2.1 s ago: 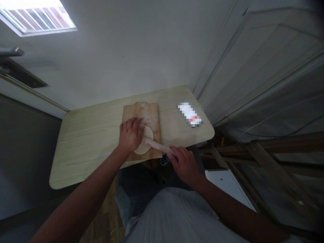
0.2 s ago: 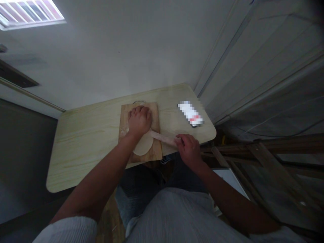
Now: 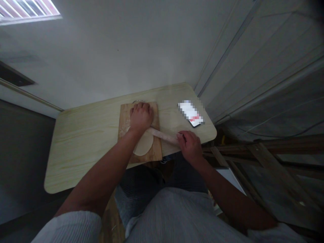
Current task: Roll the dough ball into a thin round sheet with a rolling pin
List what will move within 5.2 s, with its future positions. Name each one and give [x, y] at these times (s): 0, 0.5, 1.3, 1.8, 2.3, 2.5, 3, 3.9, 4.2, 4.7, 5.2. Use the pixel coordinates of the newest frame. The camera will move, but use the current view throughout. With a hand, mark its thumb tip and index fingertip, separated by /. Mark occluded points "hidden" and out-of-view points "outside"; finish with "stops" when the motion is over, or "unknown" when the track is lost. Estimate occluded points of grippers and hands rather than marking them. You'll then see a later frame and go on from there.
wooden rolling pin: [160, 134] [160, 137] [156, 147] [153, 152] [162, 127] [162, 126] [161, 127] [162, 126] [164, 128] [159, 141] [161, 140]
flattened piece of dough: [142, 141] [142, 140] [140, 141] [139, 141] [140, 141] [141, 141] [141, 142] [139, 134] [139, 139] [139, 144] [141, 141]
left hand: [151, 108]/[149, 108] [148, 112]/[148, 110] [137, 136]/[136, 125] [131, 149]/[131, 138] [138, 136]/[134, 126] [137, 132]/[133, 124] [144, 132]/[138, 130] [141, 145]/[145, 140] [142, 154]/[146, 149] [134, 141]/[136, 138] [148, 120]/[148, 115]
right hand: [179, 135]/[178, 135] [176, 140]/[177, 142] [168, 156]/[173, 152] [168, 159]/[175, 158] [174, 142]/[180, 146] [174, 142]/[180, 145] [174, 142]/[179, 145] [174, 142]/[179, 144] [174, 142]/[179, 145] [172, 152]/[177, 150] [174, 145]/[179, 146]

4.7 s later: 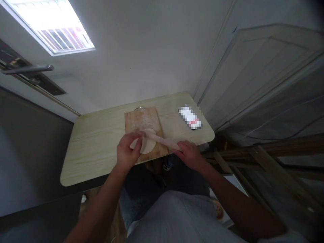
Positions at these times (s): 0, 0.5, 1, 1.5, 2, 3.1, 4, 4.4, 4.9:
wooden rolling pin: [162, 140] [164, 140] [164, 134] [165, 137] [163, 143] [176, 130] [173, 133] [169, 133] [162, 135]
left hand: [141, 138]/[142, 136] [153, 122]/[152, 118] [156, 115]/[156, 112] [155, 120]/[155, 115] [151, 139]/[147, 130] [154, 146]/[157, 132] [145, 152]/[137, 140] [140, 149]/[135, 138] [144, 147]/[137, 133]
right hand: [174, 151]/[178, 150] [175, 145]/[181, 147] [178, 134]/[182, 140] [176, 140]/[182, 145] [175, 147]/[178, 142] [182, 143]/[188, 148] [180, 142]/[187, 147] [177, 143]/[184, 147] [171, 145]/[178, 147]

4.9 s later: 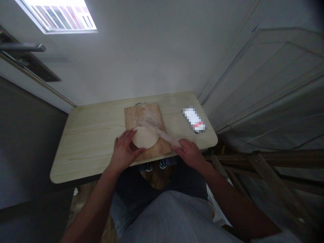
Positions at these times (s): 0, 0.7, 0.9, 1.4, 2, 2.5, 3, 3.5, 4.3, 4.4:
wooden rolling pin: [164, 136] [161, 141] [161, 143] [161, 138] [163, 135] [165, 137] [167, 134] [166, 131] stops
left hand: [143, 147]/[137, 132] [146, 119]/[147, 116] [149, 124]/[149, 118] [151, 120]/[151, 114] [151, 115]/[149, 113] [153, 125]/[151, 122] [156, 123]/[155, 116] [157, 119]/[157, 112] [159, 113]/[159, 106] [159, 113]/[159, 107]
right hand: [173, 147]/[180, 150] [172, 151]/[177, 151] [171, 151]/[177, 149] [176, 137]/[181, 142] [179, 132]/[181, 138] [181, 139]/[183, 142] [182, 137]/[186, 132] [182, 132]/[184, 132] [182, 128]/[185, 132] [182, 129]/[185, 133]

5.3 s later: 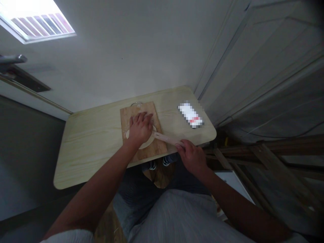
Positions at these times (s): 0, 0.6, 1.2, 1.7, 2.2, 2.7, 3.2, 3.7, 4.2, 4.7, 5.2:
wooden rolling pin: [164, 138] [164, 132] [165, 128] [166, 125] [168, 131] [164, 134] [158, 141] [158, 138] [158, 133] stops
left hand: [152, 123]/[152, 115] [155, 115]/[156, 108] [158, 105]/[158, 102] [153, 135]/[145, 124] [154, 144]/[150, 125] [142, 146]/[131, 131] [139, 140]/[133, 129] [142, 124]/[143, 116] [143, 116]/[144, 110] [140, 109]/[140, 107] [143, 120]/[142, 115]
right hand: [177, 146]/[181, 143] [181, 135]/[183, 135] [176, 131]/[182, 137] [184, 135]/[188, 144] [183, 139]/[186, 145] [181, 140]/[186, 146] [171, 142]/[177, 144] [172, 138]/[177, 140] [174, 127]/[178, 133] [177, 121]/[179, 128] [176, 123]/[179, 130]

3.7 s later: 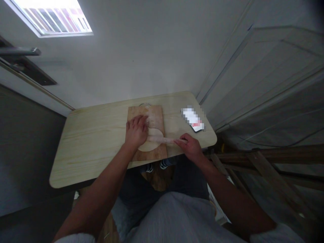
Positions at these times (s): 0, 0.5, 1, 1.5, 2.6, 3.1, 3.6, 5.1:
wooden rolling pin: [161, 140] [161, 134] [161, 132] [162, 133] [162, 128] [162, 127] [161, 125] [160, 134]
left hand: [146, 125]/[147, 117] [147, 117]/[148, 111] [145, 110]/[145, 108] [147, 121]/[146, 116] [146, 120]/[146, 111] [146, 118]/[147, 110] [144, 110]/[144, 111] [144, 119]/[144, 113]
right hand: [175, 140]/[180, 143] [177, 129]/[180, 135] [180, 124]/[181, 131] [179, 126]/[181, 133] [180, 119]/[181, 124] [180, 116]/[181, 121] [178, 114]/[179, 120] [175, 128]/[179, 134]

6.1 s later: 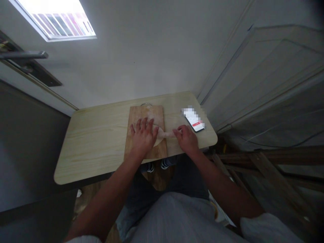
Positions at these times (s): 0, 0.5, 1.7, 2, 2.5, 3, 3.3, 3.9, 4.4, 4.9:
wooden rolling pin: [162, 134] [163, 131] [164, 130] [163, 129] [164, 129] [164, 134] [164, 132] [163, 126] stops
left hand: [158, 129]/[154, 120] [157, 122]/[153, 116] [155, 122]/[153, 117] [156, 119]/[154, 115] [156, 119]/[153, 114] [156, 129]/[153, 123] [156, 125]/[154, 120] [157, 114]/[154, 111] [156, 111]/[152, 111] [157, 110]/[153, 109]
right hand: [175, 130]/[178, 131] [174, 124]/[177, 125] [182, 130]/[184, 127] [182, 126]/[182, 126] [181, 127]/[181, 127] [182, 138]/[184, 132] [181, 135]/[184, 130] [180, 123]/[181, 126] [180, 121]/[180, 125] [179, 119]/[180, 125]

